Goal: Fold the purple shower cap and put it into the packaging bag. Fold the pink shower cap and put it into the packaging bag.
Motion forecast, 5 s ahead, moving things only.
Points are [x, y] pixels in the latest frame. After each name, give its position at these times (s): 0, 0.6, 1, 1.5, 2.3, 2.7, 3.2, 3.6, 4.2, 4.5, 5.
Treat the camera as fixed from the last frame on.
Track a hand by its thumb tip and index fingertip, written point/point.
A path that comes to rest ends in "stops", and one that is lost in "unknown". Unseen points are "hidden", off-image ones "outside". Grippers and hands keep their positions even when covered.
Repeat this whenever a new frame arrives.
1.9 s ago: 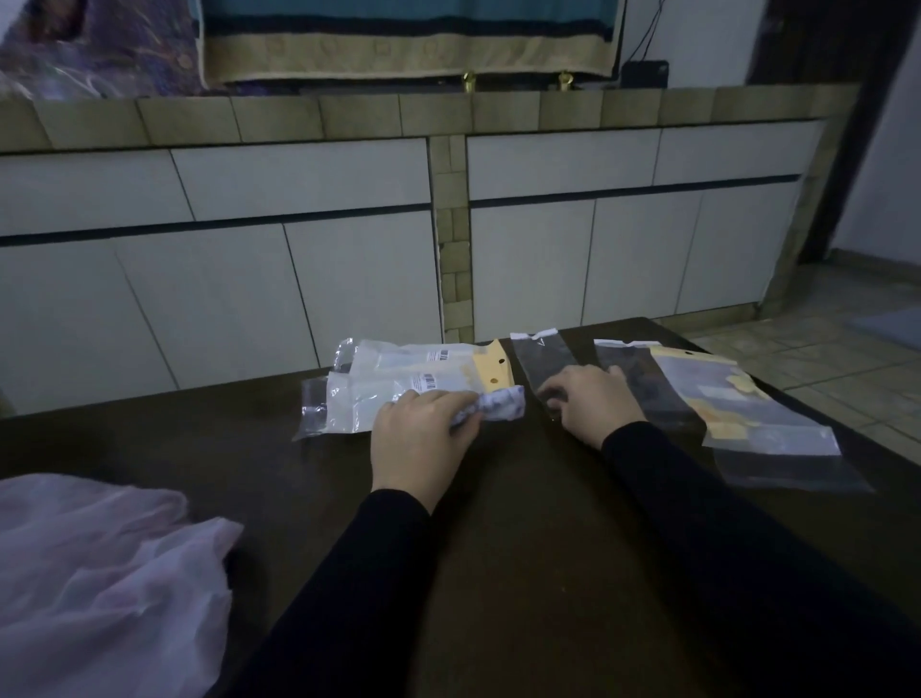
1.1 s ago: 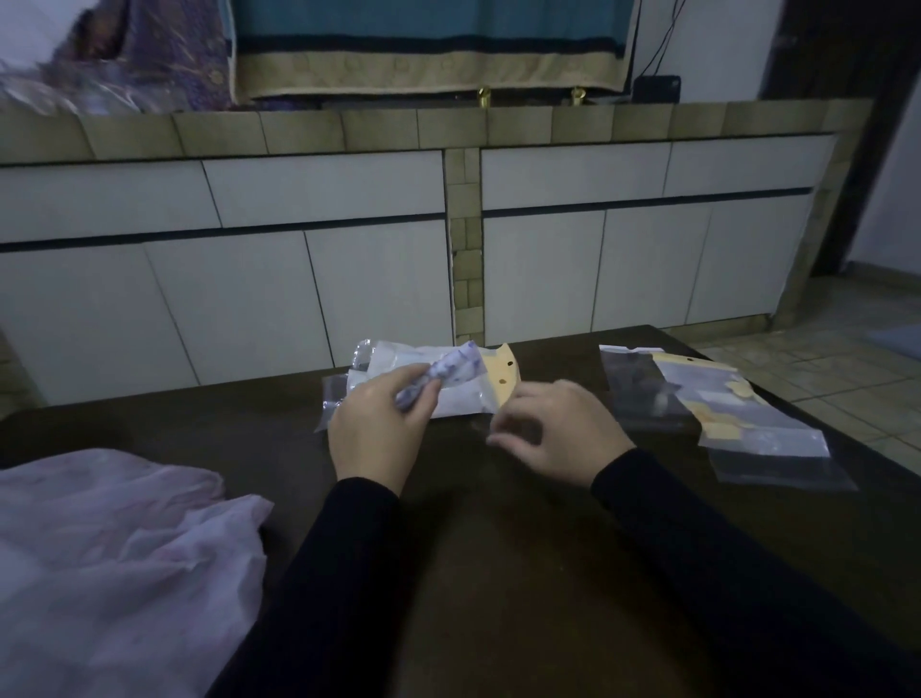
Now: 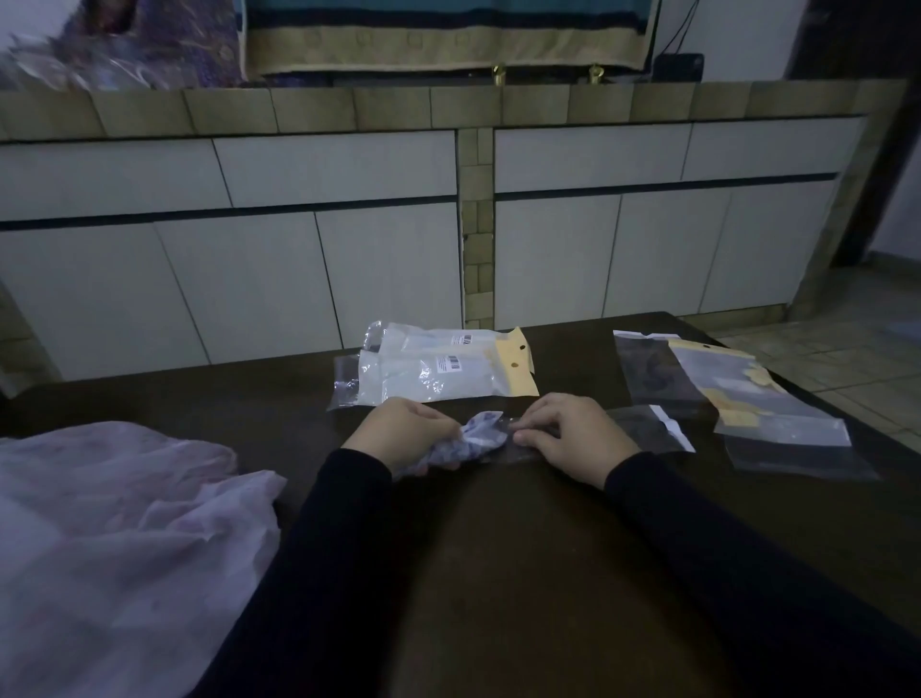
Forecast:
rolled purple shower cap: [460, 443] [481, 436] [464, 448] [491, 444] [509, 434] [509, 436] [543, 406] [571, 405] [553, 339] [557, 346] [566, 361]
narrow clear bag with white strip: [633, 429] [592, 401] [595, 403] [567, 426] [545, 431] [546, 435] [559, 414] [577, 405] [555, 335] [556, 324] [569, 383]
left hand: [462, 429]/[465, 433] [477, 413]/[483, 408] [484, 424]/[484, 427] [490, 426]/[494, 417] [484, 429]/[498, 423] [481, 430]/[488, 415] [441, 443]/[413, 435] [440, 441]/[411, 425] [442, 438]/[411, 420] [443, 436]/[411, 419] [374, 435]/[373, 445]
right hand: [517, 429]/[506, 419] [513, 418]/[493, 403] [507, 430]/[492, 402] [521, 431]/[501, 406] [533, 423]/[513, 402] [526, 424]/[506, 401] [548, 420]/[542, 369] [559, 402]/[579, 395] [551, 348]/[564, 344] [534, 342]/[547, 335] [383, 411]/[374, 399]

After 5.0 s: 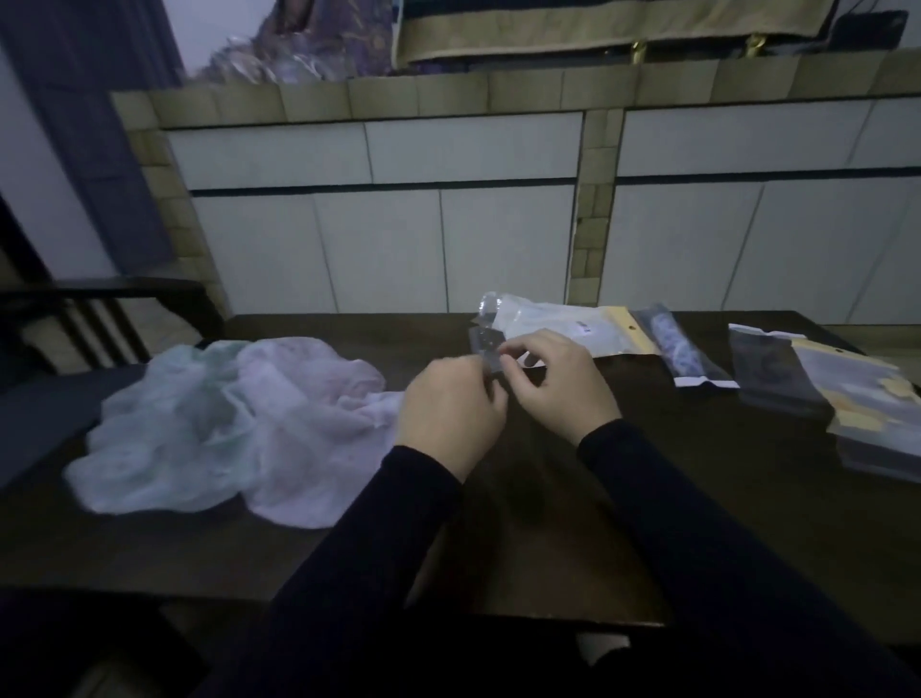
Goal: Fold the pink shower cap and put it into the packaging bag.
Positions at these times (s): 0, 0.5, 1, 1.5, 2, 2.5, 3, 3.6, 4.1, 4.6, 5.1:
pink shower cap: [317, 429] [346, 422] [509, 369] [554, 372] [538, 364] [524, 333] [530, 347] [564, 354] [527, 352] stops
left hand: [498, 373]/[495, 382] [411, 450]/[378, 409] [521, 400]/[476, 312] [494, 300]/[464, 322] [473, 327]/[475, 346] [461, 328]/[475, 330] [475, 331]/[463, 319] [515, 342]/[509, 321] [441, 300]/[440, 307] [457, 303]/[450, 316] [429, 305]/[442, 320]
right hand: [504, 359]/[496, 349] [392, 441]/[384, 428] [564, 310]/[534, 322] [608, 311]/[613, 325] [599, 325]/[582, 323] [624, 301]/[593, 334] [587, 327]/[580, 312] [649, 304]/[644, 293] [598, 318]/[594, 306] [601, 301]/[596, 310] [590, 316]/[592, 292]

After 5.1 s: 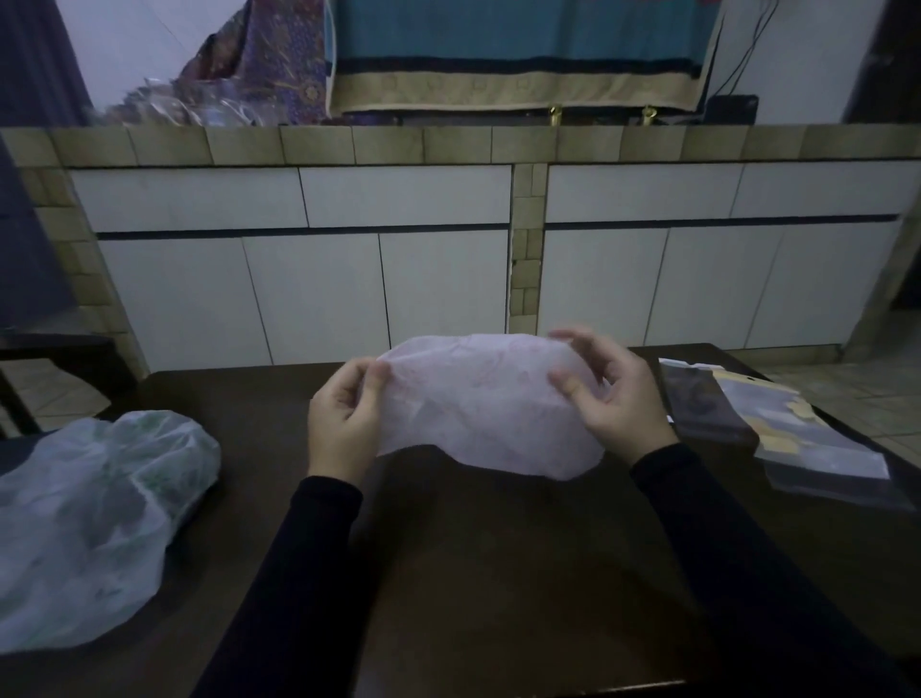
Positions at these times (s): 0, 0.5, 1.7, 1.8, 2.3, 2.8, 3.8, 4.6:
pink shower cap: [486, 403] [498, 443] [488, 520] [487, 509] [482, 497] [478, 509] [478, 529] [456, 512]
left hand: [386, 361]/[400, 375] [431, 416]/[432, 417] [522, 402]/[499, 361] [505, 405]/[477, 391] [440, 404]/[417, 427] [437, 390]/[431, 397] [417, 390]/[424, 403] [367, 417]/[373, 402]
right hand: [547, 366]/[547, 342] [558, 396]/[542, 385] [573, 420]/[564, 418] [576, 406]/[567, 408] [561, 387]/[554, 388] [514, 403]/[510, 406] [521, 386]/[517, 397] [523, 401]/[522, 405]

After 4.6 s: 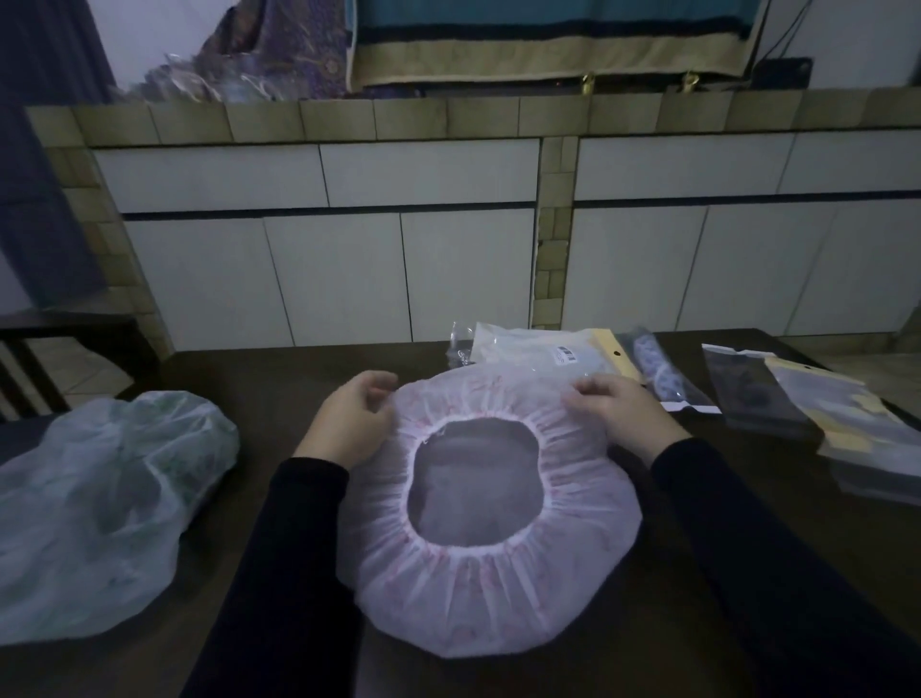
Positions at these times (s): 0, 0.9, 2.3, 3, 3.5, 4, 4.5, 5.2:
pink shower cap: [484, 504] [470, 507] [453, 525] [462, 546] [469, 525] [475, 489] [463, 455] [473, 460]
left hand: [390, 402]/[395, 385] [425, 368]/[415, 391] [457, 488]/[424, 426] [458, 594]/[422, 557] [431, 523]/[428, 544] [409, 545]/[424, 525] [381, 451]/[384, 467] [398, 414]/[392, 413]
right hand: [558, 387]/[556, 391] [538, 404]/[542, 415] [444, 470]/[443, 425] [529, 592]/[518, 533] [567, 556]/[556, 547] [567, 480]/[581, 521] [556, 512]/[571, 513] [519, 413]/[538, 425]

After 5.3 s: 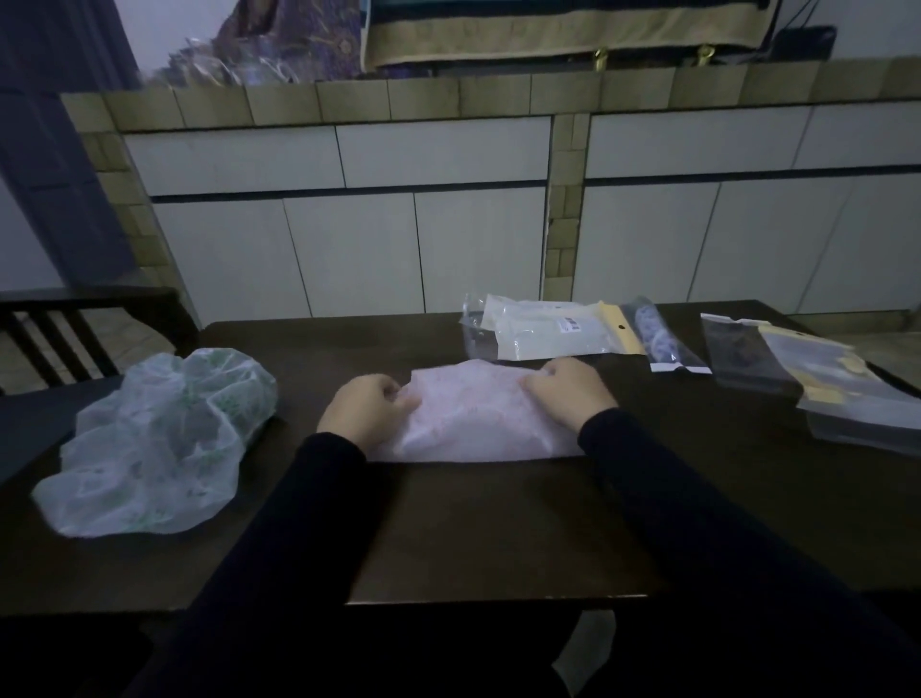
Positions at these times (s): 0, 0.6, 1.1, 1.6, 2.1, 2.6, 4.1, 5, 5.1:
pink shower cap: [475, 414] [469, 412] [472, 413] [475, 411] [488, 414] [476, 419] [429, 418] [401, 387] [408, 388]
left hand: [410, 392]/[402, 398] [400, 381]/[390, 385] [406, 379]/[407, 370] [443, 368]/[432, 374] [484, 381]/[481, 363] [477, 416]/[466, 375] [431, 415]/[411, 366] [454, 457]/[437, 455] [445, 443]/[434, 452]
right hand: [526, 377]/[531, 389] [525, 373]/[540, 373] [538, 382]/[531, 374] [505, 367]/[513, 373] [506, 358]/[506, 346] [490, 409]/[481, 377] [445, 469]/[423, 409] [463, 428]/[468, 440] [462, 419]/[465, 435]

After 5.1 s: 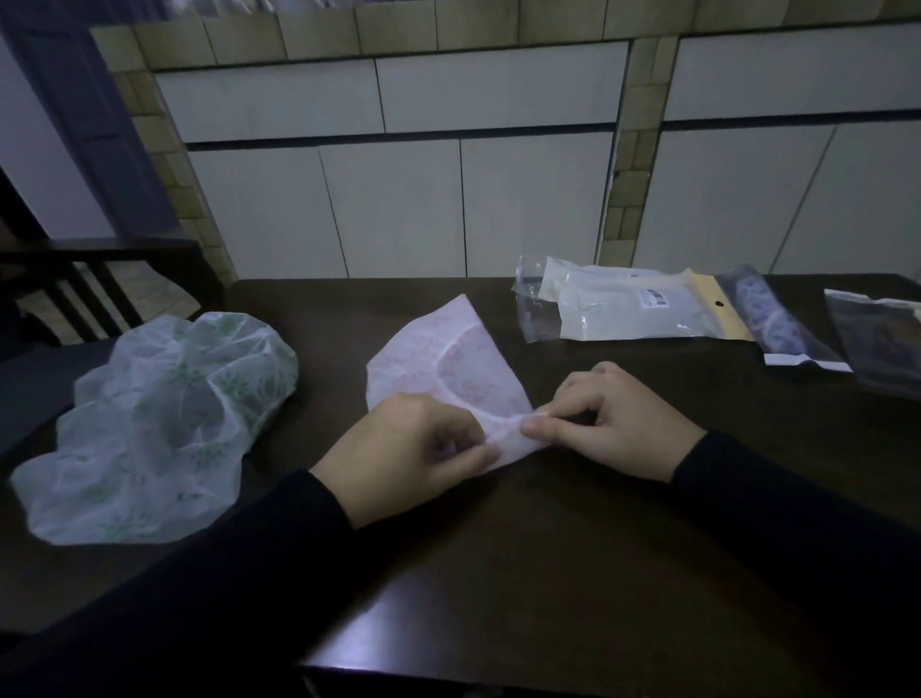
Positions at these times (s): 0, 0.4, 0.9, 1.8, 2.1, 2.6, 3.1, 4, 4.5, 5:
pink shower cap: [453, 377] [462, 381] [473, 378] [475, 372] [446, 363] [462, 370] [470, 371] [481, 382] stops
left hand: [498, 450]/[482, 459] [486, 438]/[479, 446] [501, 470]/[490, 457] [484, 413]/[465, 432] [457, 405]/[448, 417] [469, 418]/[460, 411] [461, 441]/[451, 433] [458, 416]/[452, 419] [462, 450]/[453, 428] [454, 408]/[440, 417]
right hand: [524, 423]/[524, 441] [520, 419]/[531, 436] [518, 466]/[514, 436] [516, 406]/[545, 430] [524, 407]/[542, 411] [500, 433]/[497, 410] [509, 414]/[510, 417] [508, 406]/[511, 414] [495, 440]/[495, 411] [513, 398]/[527, 414]

